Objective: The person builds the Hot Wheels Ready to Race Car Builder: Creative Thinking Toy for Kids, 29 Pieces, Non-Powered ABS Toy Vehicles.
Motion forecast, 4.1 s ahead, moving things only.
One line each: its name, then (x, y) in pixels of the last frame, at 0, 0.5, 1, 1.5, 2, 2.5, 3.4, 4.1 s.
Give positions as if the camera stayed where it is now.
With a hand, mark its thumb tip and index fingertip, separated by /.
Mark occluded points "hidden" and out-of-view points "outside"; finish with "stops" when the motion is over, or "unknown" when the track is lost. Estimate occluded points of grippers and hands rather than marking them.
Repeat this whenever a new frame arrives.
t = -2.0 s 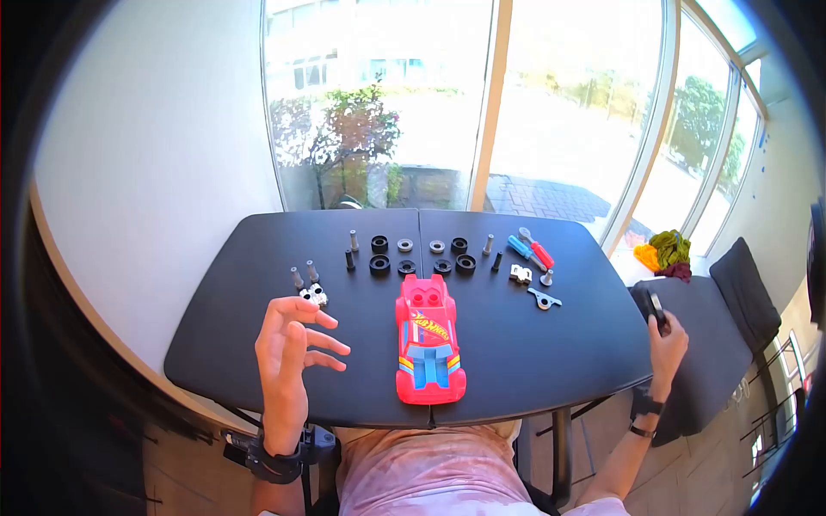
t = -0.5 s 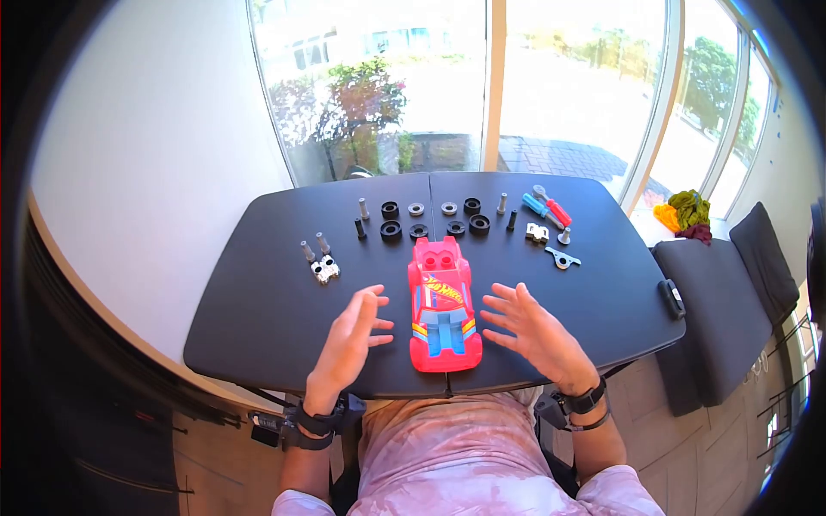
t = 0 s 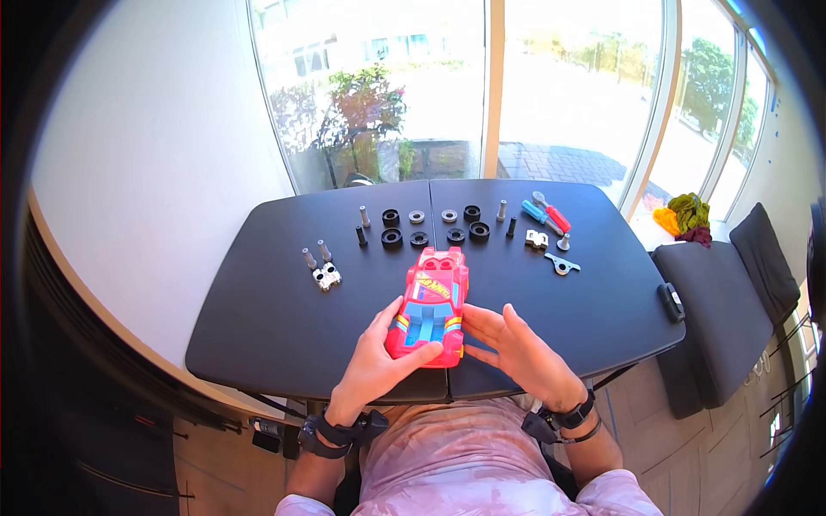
red toy car body: (430, 307) (430, 303) (426, 294) (455, 279) (484, 269) (494, 272) stops
large black toy tire: (392, 239) (392, 239) (392, 239) (392, 239) (392, 239) (392, 239) (418, 245) (487, 308)
left hand: (434, 346)/(403, 298) (343, 299)/(383, 300) (319, 285)/(378, 280) (392, 319)/(419, 287) (402, 334)/(421, 315) (360, 252)/(358, 238) (420, 259)/(408, 249) (494, 335)/(500, 286)
right hand: (508, 302)/(462, 309) (555, 269)/(493, 293) (498, 335)/(486, 300) (485, 348)/(476, 300) (522, 315)/(487, 294) (530, 284)/(489, 290) stops

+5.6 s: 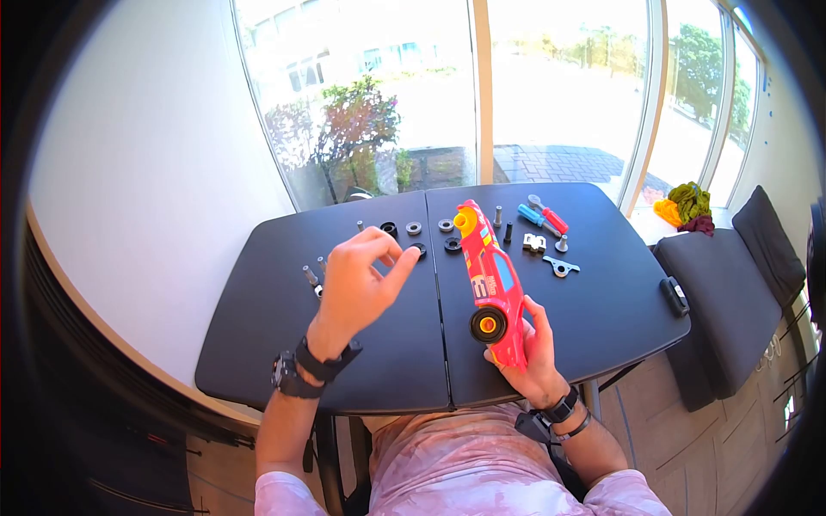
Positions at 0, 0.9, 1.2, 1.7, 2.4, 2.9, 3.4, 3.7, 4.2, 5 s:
black wheel rim ring: (419, 250) (423, 252) (454, 290) (485, 324) stops
black toy bolt: (360, 251) (360, 251) (360, 251) (360, 251) (360, 251) (360, 251) (360, 251) (360, 251) (385, 267) (453, 310)
left hand: (412, 253)/(401, 265) (423, 268)/(426, 238) (451, 311)/(459, 270) (486, 347)/(487, 305) (486, 344)/(482, 317) (484, 346)/(491, 311) (482, 342)/(470, 324) (434, 286)/(421, 286) (354, 263)/(358, 258) (453, 306)/(450, 289)

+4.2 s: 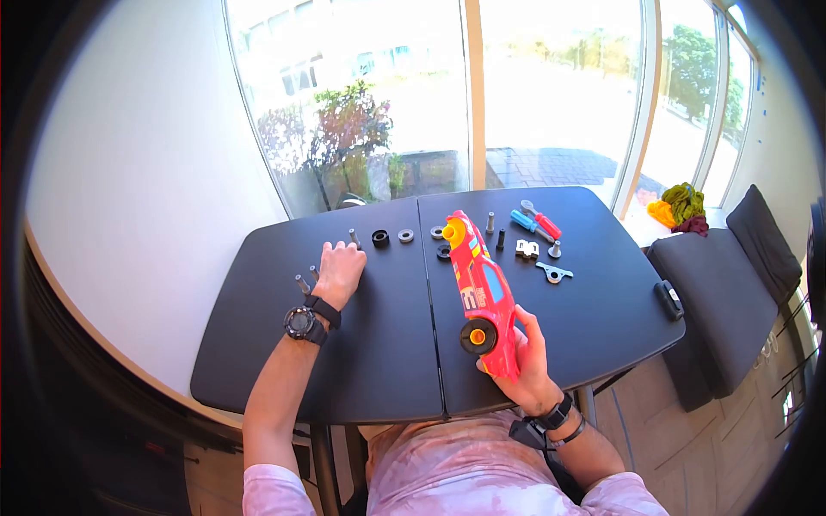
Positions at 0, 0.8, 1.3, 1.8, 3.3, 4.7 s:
black toy bolt: (379, 281) (444, 324) (473, 337) (473, 341) stops
left hand: (346, 272)/(351, 267) (444, 319)/(440, 302) (471, 354)/(467, 341) (473, 351)/(487, 313) (472, 354)/(484, 317) (476, 350)/(466, 334)

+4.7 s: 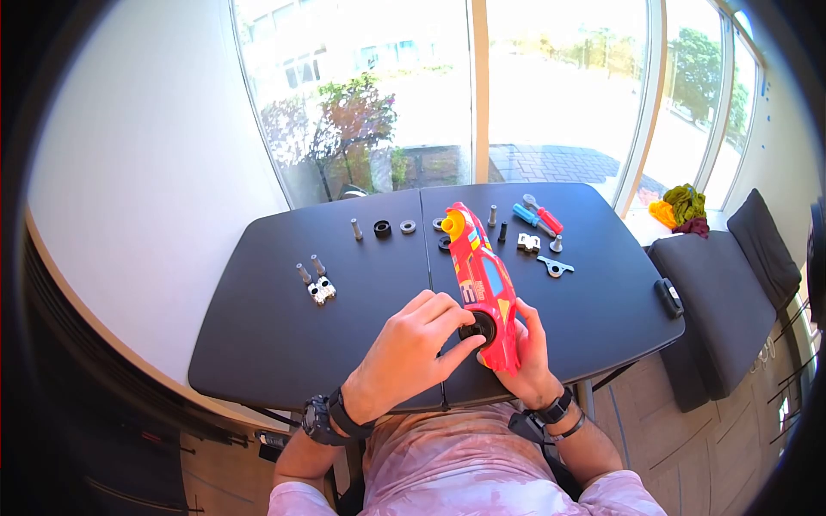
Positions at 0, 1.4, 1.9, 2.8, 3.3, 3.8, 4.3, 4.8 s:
small black toy tire: (382, 228) (382, 228) (389, 229) (461, 219) (454, 225) (456, 221) (463, 220) (464, 224)
gray wheel rim ring: (408, 227) (408, 227) (408, 227) (408, 227) (408, 227) (408, 227) (416, 220) (452, 212)
left hand: (477, 340)/(468, 323) (390, 247)/(383, 230) (389, 243)/(383, 235) (457, 237)/(441, 215) (416, 206)/(406, 221) (412, 238)/(409, 221) (412, 229)/(408, 215) (440, 226)/(438, 201)

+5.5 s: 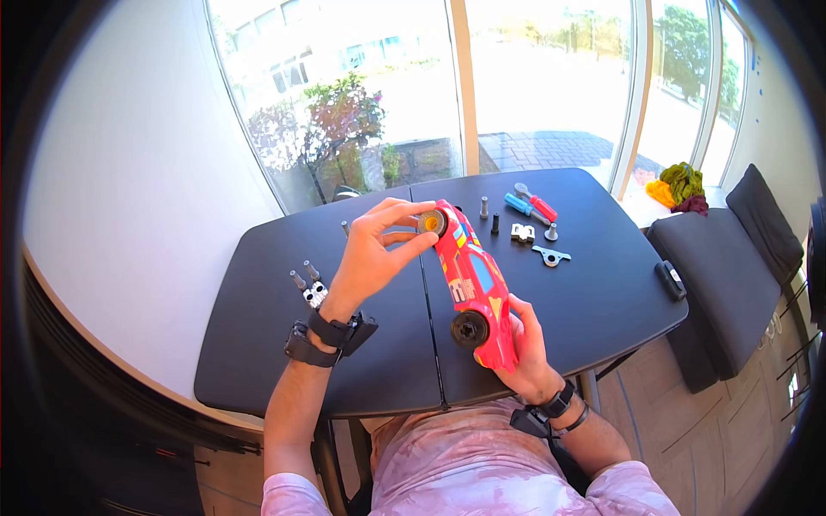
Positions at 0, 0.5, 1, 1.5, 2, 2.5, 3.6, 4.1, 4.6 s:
gray toy bolt: (346, 228) (346, 228) (346, 228) (346, 228) (346, 228) hidden hidden (386, 229) (391, 194)
left hand: (431, 237)/(433, 206) (427, 239)/(433, 208) (425, 239)/(436, 208) (427, 242)/(437, 208) (410, 237)/(409, 237) (372, 228)/(373, 211) (341, 252)/(345, 247) (384, 222)/(384, 226) (402, 198)/(400, 198)

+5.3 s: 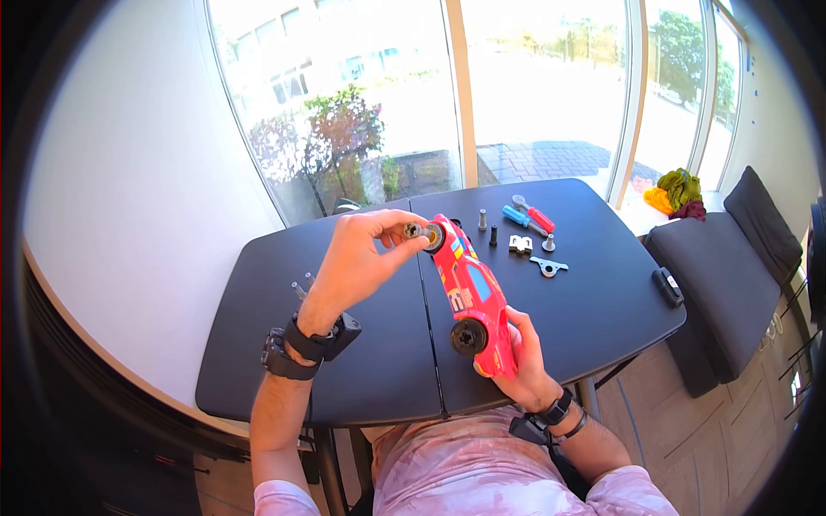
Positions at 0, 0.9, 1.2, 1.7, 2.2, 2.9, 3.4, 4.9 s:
left hand: (421, 243)/(421, 225) (429, 249)/(426, 217) (427, 250)/(430, 214) (429, 245)/(429, 208) (420, 245)/(418, 208) (426, 249)/(422, 209) (423, 247)/(421, 214) (426, 262)/(399, 270)

